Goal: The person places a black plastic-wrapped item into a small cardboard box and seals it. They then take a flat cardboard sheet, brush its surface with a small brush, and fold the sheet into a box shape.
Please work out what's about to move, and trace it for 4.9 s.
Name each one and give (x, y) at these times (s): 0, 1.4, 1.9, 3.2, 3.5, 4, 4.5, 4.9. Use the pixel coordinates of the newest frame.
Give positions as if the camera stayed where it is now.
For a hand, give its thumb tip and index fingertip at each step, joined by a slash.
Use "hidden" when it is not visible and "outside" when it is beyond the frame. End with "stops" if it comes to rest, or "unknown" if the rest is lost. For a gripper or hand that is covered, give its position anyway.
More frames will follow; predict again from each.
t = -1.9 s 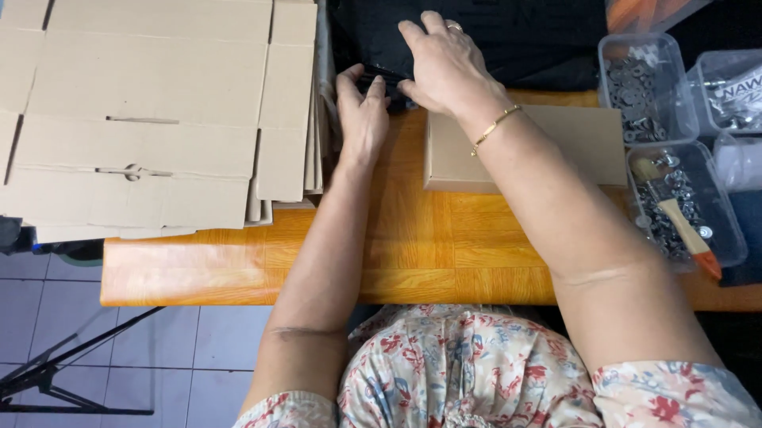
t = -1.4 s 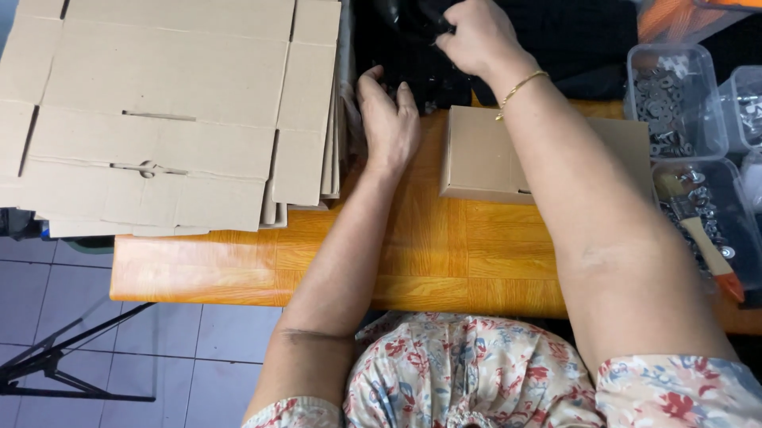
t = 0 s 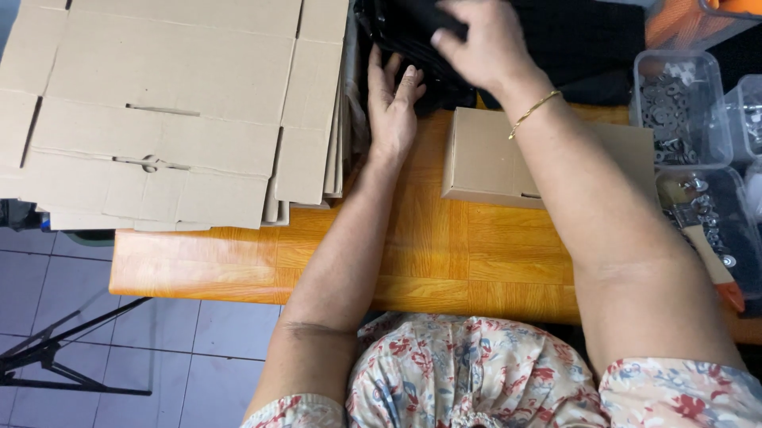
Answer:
left hand: (409, 72)/(377, 47) (417, 68)/(423, 47) (426, 84)/(385, 52) (396, 74)/(396, 64) (401, 70)/(405, 74) (401, 76)/(394, 96) (419, 64)/(427, 82) (363, 48)/(365, 46)
right hand: (424, 58)/(425, 15) (431, 57)/(435, 42) (456, 17)/outside (420, 72)/(425, 60) (415, 77)/(423, 55) (431, 65)/(432, 42) (428, 36)/(431, 36) (495, 16)/(481, 10)

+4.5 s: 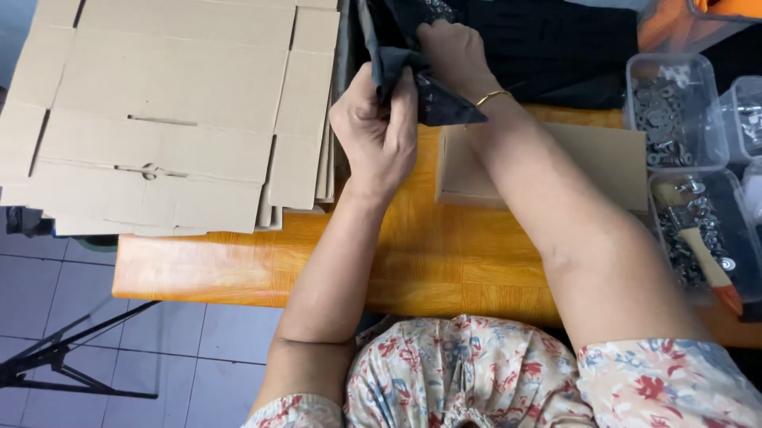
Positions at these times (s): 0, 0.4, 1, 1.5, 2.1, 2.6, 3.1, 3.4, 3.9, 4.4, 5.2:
small brown cardboard box: (545, 165) (545, 165) (545, 165) (545, 165) (545, 165) (545, 165) (545, 165) (541, 164) (556, 249) (562, 258) (557, 255)
black plastic bag: (411, 65) (402, 54) (462, 120) (512, 196) (565, 213) (564, 175) (469, 168) (402, 162) (341, 125) (379, 122) (418, 71)
left hand: (403, 69)/(412, 87) (352, 55)/(355, 52) (408, 105)/(390, 78) (490, 169)/(457, 145) (443, 201)/(436, 202) (434, 186)/(429, 170) (369, 124)/(365, 133) (376, 132)/(378, 134) (458, 115)/(473, 118) (492, 146)/(500, 151) (480, 110)/(481, 112)
right hand: (425, 42)/(428, 42) (486, 21)/(474, 16) (614, 125)/(601, 130) (539, 224)/(579, 186) (670, 167)/(678, 136) (706, 110)/(698, 130) (610, 150)/(631, 106) (531, 166)/(563, 87) (563, 295)/(603, 195) (554, 333)/(594, 217) (546, 329)/(587, 227)

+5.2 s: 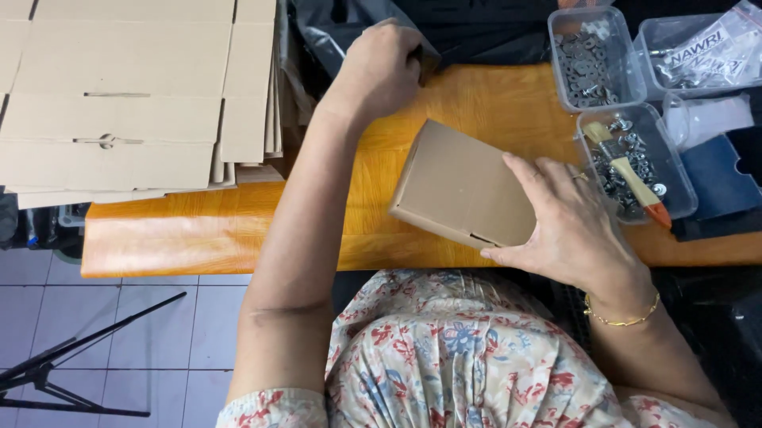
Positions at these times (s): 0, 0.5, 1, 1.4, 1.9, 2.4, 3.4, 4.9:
small brown cardboard box: (500, 196) (490, 192) (501, 173) (493, 178) (496, 173) (504, 178) (501, 159) (498, 121)
black plastic bag: (345, 30) (336, 27) (338, 38) (339, 45) (345, 69) (363, 75) (399, 47) (418, 37)
left hand: (407, 61)/(410, 64) (446, 26)/(414, 33) unknown
right hand: (491, 257)/(510, 153) (479, 253)/(493, 153) (487, 240)/(514, 136) (480, 240)/(500, 139) (471, 221)/(506, 119) (460, 214)/(483, 114) (459, 184)/(465, 100) (439, 128)/(481, 48)

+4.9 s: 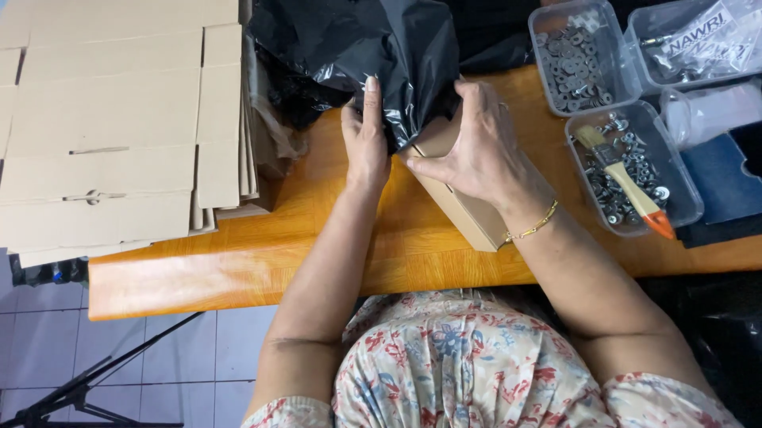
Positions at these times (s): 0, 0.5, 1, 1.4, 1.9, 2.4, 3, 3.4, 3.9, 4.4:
small brown cardboard box: (458, 158) (451, 153) (437, 153) (439, 156) (440, 156) (436, 159) (441, 154) (437, 155) (425, 142) (429, 133)
black plastic bag: (387, 59) (399, 61) (395, 62) (404, 65) (410, 67) (419, 70) (428, 63) (413, 65) (402, 56) (414, 48)
left hand: (370, 90)/(372, 84) (397, 94)/(392, 83) (383, 93)/(384, 86) (387, 94)/(383, 82) (382, 89)/(378, 82) (386, 89)/(381, 90) (397, 97)/(389, 103) (388, 94)/(376, 94) (375, 84)/(371, 87) (373, 89)/(385, 89)
right hand: (412, 155)/(449, 68) (417, 149)/(458, 66) (444, 37)/(452, 64) (460, 31)/(479, 65) (459, 61)/(470, 87) (444, 88)/(456, 56) (482, 62)/(471, 46) (459, 84)/(447, 81) (429, 114)/(427, 86) (435, 109)/(444, 85)

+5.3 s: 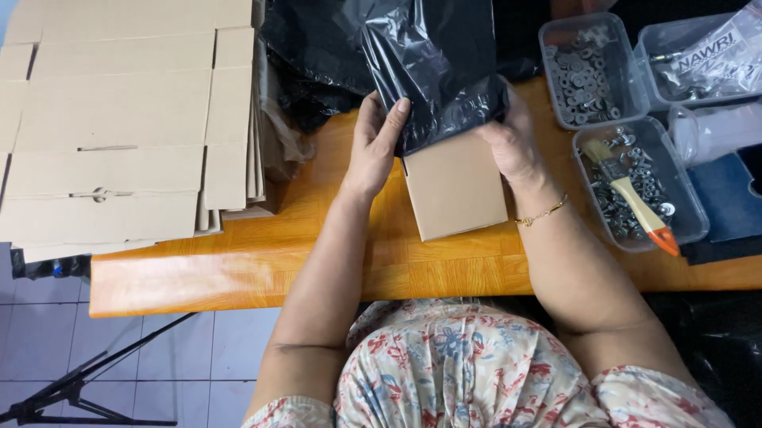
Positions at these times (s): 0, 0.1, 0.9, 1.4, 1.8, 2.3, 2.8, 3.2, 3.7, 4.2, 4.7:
small brown cardboard box: (445, 152) (447, 152) (438, 152) (428, 162) (433, 169) (400, 149) (433, 152) (438, 153) (444, 171) hidden hidden
black plastic bag: (429, 65) (427, 66) (415, 66) (396, 76) (398, 83) (360, 71) (403, 66) (406, 70) (391, 90) (391, 91) (423, 117)
left hand: (400, 103)/(399, 94) (404, 107)/(397, 97) (394, 100)/(350, 65) (382, 94)/(366, 82) (396, 92)/(377, 97) (341, 80)/(332, 91) (400, 105)/(387, 100) (409, 122)/(401, 106) (387, 101)/(383, 96) (400, 111)/(390, 94) (382, 119)/(295, 98)
right hand: (461, 115)/(465, 87) (465, 115)/(474, 80) (447, 138)/(451, 93) (501, 97)/(479, 52) (427, 115)/(425, 100) (462, 236)/(428, 114) (451, 171)/(448, 84) (466, 165)/(455, 78) (460, 161)/(449, 94) (474, 143)/(471, 106) (527, 91)/(533, 106)

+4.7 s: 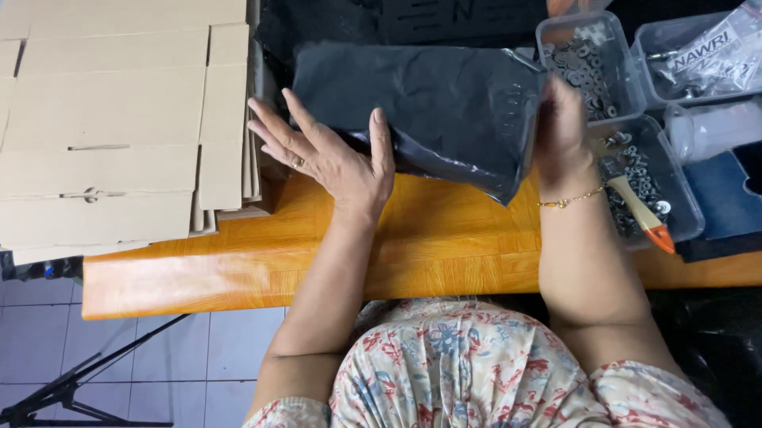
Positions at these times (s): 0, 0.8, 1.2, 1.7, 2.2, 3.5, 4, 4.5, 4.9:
black plastic bag: (419, 113) (405, 168) (414, 162) (416, 162) (417, 159) (417, 160) (419, 161) (421, 165) (434, 132)
left hand: (377, 115)/(288, 93) (469, 160)/(423, 114) (437, 146)/(413, 95) (396, 138)/(365, 110) (394, 135)/(373, 116) (395, 181)/(363, 133) (396, 183)/(366, 129) (334, 147)/(311, 136) (345, 136)/(330, 119)
right hand: (523, 86)/(530, 101) (477, 106)/(498, 139) (476, 106)/(484, 106) (499, 94)/(502, 80) (472, 151)/(509, 106) (515, 191)/(529, 210) (388, 211)/(393, 155) (500, 113)/(528, 122) (529, 110)/(550, 110)

